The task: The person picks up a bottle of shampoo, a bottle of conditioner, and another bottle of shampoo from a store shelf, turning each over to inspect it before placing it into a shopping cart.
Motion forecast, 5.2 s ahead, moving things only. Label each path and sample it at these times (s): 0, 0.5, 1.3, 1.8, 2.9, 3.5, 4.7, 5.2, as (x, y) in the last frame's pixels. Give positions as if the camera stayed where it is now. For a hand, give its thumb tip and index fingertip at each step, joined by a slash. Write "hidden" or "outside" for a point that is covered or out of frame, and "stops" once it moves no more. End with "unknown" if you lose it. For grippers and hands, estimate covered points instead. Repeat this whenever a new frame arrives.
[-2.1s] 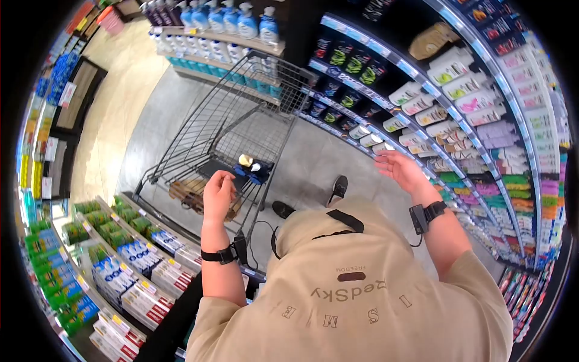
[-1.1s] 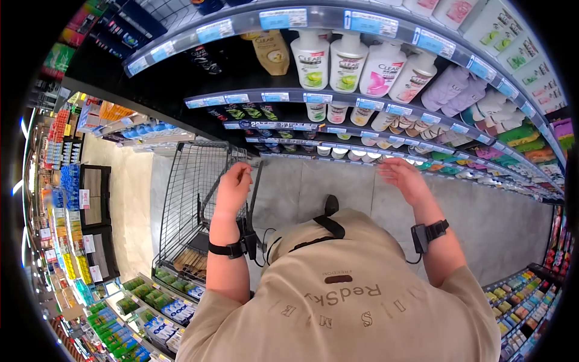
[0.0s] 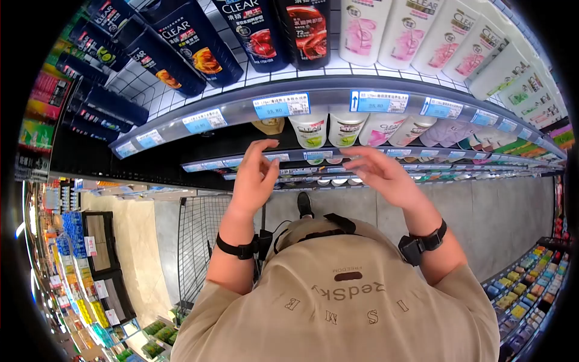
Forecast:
white Clear pump bottle with green label: (309, 129) (311, 137) (310, 138) (318, 164) (287, 270) (232, 320) (211, 314) (204, 291)
left hand: (275, 159)/(274, 143) (300, 138)/(290, 136) (313, 149)/(309, 127) (318, 181)/(316, 151) (291, 296)/(269, 274) (208, 333)/(203, 325) (206, 335)/(207, 335) (192, 304)/(195, 310)
right hand: (360, 174)/(349, 151) (332, 150)/(328, 117) (345, 165)/(332, 125) (350, 195)/(337, 155) (313, 281)/(294, 259) (250, 325)/(242, 314) (199, 306)/(203, 303) (199, 278)/(203, 278)

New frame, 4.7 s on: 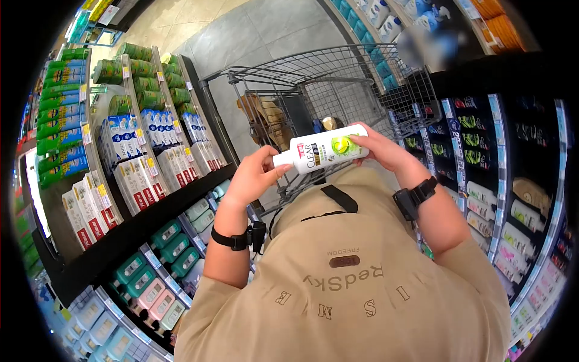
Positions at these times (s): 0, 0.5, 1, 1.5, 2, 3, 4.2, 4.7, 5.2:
white Clear pump bottle with green label: (326, 149) (321, 105) (315, 96) (317, 105) (313, 111) stops
left hand: (290, 164)/(280, 161) (313, 105)/(297, 111) (314, 100)/(302, 104) (317, 112)/(306, 112) (308, 107)/(301, 112) (243, 177)/(242, 182) (293, 161)/(289, 159) (374, 176)/(369, 171) (443, 213)/(441, 206)
right hand: (351, 134)/(344, 131) (337, 95)/(330, 96) (318, 102)/(312, 100) (324, 109)/(318, 109) (343, 106)/(337, 109) (336, 113)/(330, 111) (422, 196)/(419, 189) (441, 242)/(440, 236) (454, 274)/(455, 269)

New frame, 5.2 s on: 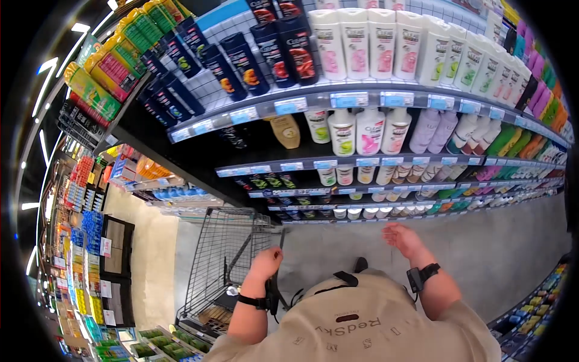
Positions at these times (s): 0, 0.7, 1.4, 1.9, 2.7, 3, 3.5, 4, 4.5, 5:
white Clear pump bottle with green and gold label: (342, 132) (342, 132) (345, 144) (345, 143) (343, 217) (323, 230) (239, 283) (212, 310) (224, 314) (221, 300)
left hand: (281, 253)/(279, 252) (314, 206)/(312, 204) (336, 135)/(328, 128) (350, 141)/(345, 126) (353, 221)/(338, 193) (331, 242)/(310, 215) (204, 299)/(191, 283) (181, 330)/(181, 325) (195, 333)/(204, 339) (195, 305)/(201, 314)
right hand: (393, 225)/(387, 223) (409, 188)/(401, 184) (367, 142)/(360, 118) (367, 146)/(358, 122) (361, 227)/(344, 207) (346, 251)/(327, 228) (264, 296)/(251, 283) (212, 309)/(211, 303) (210, 300)/(215, 301) (213, 286)/(220, 290)

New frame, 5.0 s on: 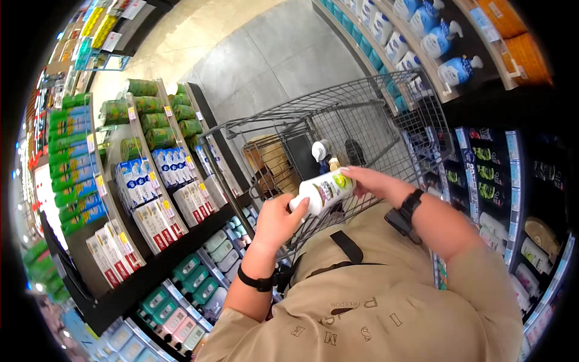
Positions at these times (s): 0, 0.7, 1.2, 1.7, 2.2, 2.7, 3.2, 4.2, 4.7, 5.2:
white Clear pump bottle with green and gold label: (326, 190) (324, 138) (331, 141) stops
dark blue Clear bottle with gray pump: hidden hidden hidden (345, 173) (345, 174) (347, 175) (343, 187) (389, 328) (468, 319) (503, 294)
left hand: (309, 200)/(296, 209) (329, 137)/(316, 143) (333, 146)/(321, 151) (336, 147)/(323, 153) (341, 180)/(331, 186) (350, 186)/(339, 193) (332, 202)/(321, 207) (356, 327)/(361, 308) (464, 309)/(474, 281) (490, 296)/(494, 278)
right hand: (342, 170)/(338, 176) (334, 151)/(334, 144) (341, 152)/(339, 148) (356, 159)/(354, 156) (349, 175)/(348, 173) (351, 182)/(348, 179) (355, 169)/(352, 173) (400, 322)/(396, 293) (452, 322)/(456, 296) (489, 300)/(496, 280)

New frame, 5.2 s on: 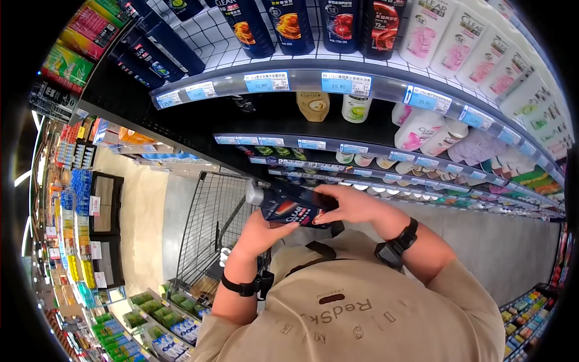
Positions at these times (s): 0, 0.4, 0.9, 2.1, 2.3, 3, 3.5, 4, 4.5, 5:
dark blue Clear bottle with gray pump: (294, 206) (291, 186) (270, 127) (267, 120) stops
left hand: (297, 225)/(291, 208) (286, 203)/(276, 177) (258, 141)/(261, 111) (260, 135)/(259, 116) (250, 144)/(250, 123) (228, 233)/(222, 220) (205, 280)/(201, 271) (206, 317)/(202, 311) (208, 334)/(205, 329) (213, 337)/(210, 332)
right hand: (319, 222)/(313, 199) (309, 193)/(294, 166) (282, 138)/(278, 114) (277, 127)/(282, 117) (284, 133)/(291, 120) (314, 148)/(306, 143) (293, 177)/(288, 176) (236, 255)/(233, 252) (213, 297)/(212, 294) (220, 301)/(219, 297)

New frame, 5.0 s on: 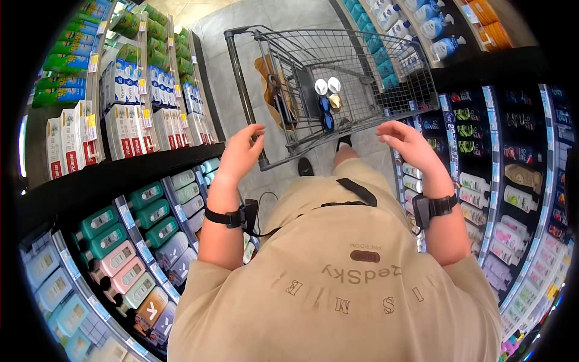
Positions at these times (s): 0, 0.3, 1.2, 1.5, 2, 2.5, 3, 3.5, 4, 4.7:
gold Clear pump bottle: (335, 101) (335, 101) (335, 101) (339, 100) (338, 103) (353, 106) (344, 94) (317, 104) (348, 152) (453, 184)
left hand: (262, 137)/(262, 125) (267, 129)/(268, 117) (334, 100)/(327, 96) (342, 103)/(332, 101) (340, 105)/(332, 107) (351, 102)/(342, 107) (335, 93)/(329, 98) (270, 96)/(274, 92) (307, 116)/(313, 92) (450, 206)/(452, 186)
right hand: (384, 136)/(379, 128) (384, 121)/(378, 117) (356, 109)/(351, 112) (354, 108)/(349, 111) (351, 105)/(347, 108) (354, 99)/(349, 108) (358, 82)/(349, 86) (349, 102)/(337, 98) (368, 189)/(348, 163) (451, 218)/(452, 193)

